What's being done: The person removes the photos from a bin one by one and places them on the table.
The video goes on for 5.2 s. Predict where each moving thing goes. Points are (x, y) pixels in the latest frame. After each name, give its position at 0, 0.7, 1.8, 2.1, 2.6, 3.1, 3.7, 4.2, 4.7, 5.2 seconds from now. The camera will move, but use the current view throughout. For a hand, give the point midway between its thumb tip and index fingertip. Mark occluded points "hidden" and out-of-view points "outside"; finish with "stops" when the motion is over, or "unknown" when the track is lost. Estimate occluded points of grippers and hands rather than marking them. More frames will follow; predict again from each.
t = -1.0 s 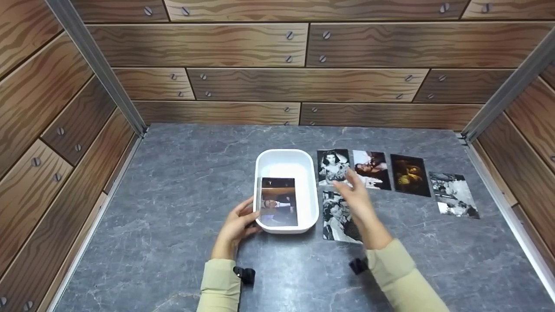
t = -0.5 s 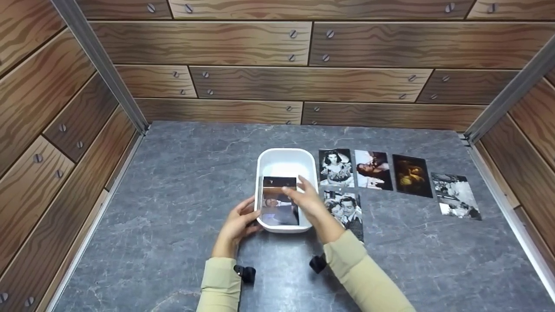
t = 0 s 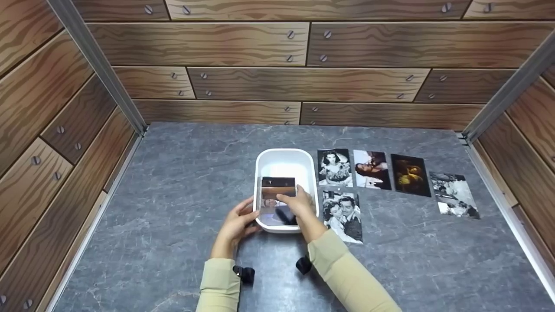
photo of a man in a dark suit: (278, 201) (277, 201) (284, 191) (309, 184) (373, 199) (389, 220) stops
right hand: (296, 193) (295, 195) (306, 185) (332, 181) (390, 195) (405, 216) (413, 209) (367, 170) (299, 184) (293, 195)

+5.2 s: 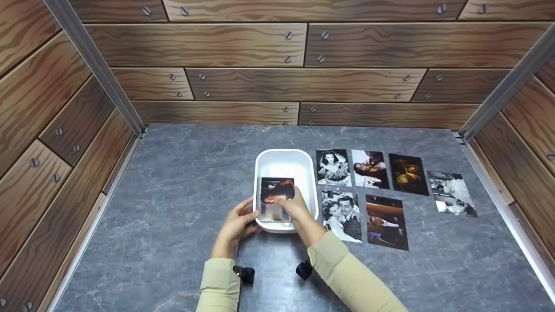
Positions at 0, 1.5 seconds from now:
dark photo with reddish figures: (277, 199) (305, 182)
right hand: (292, 195) (329, 184)

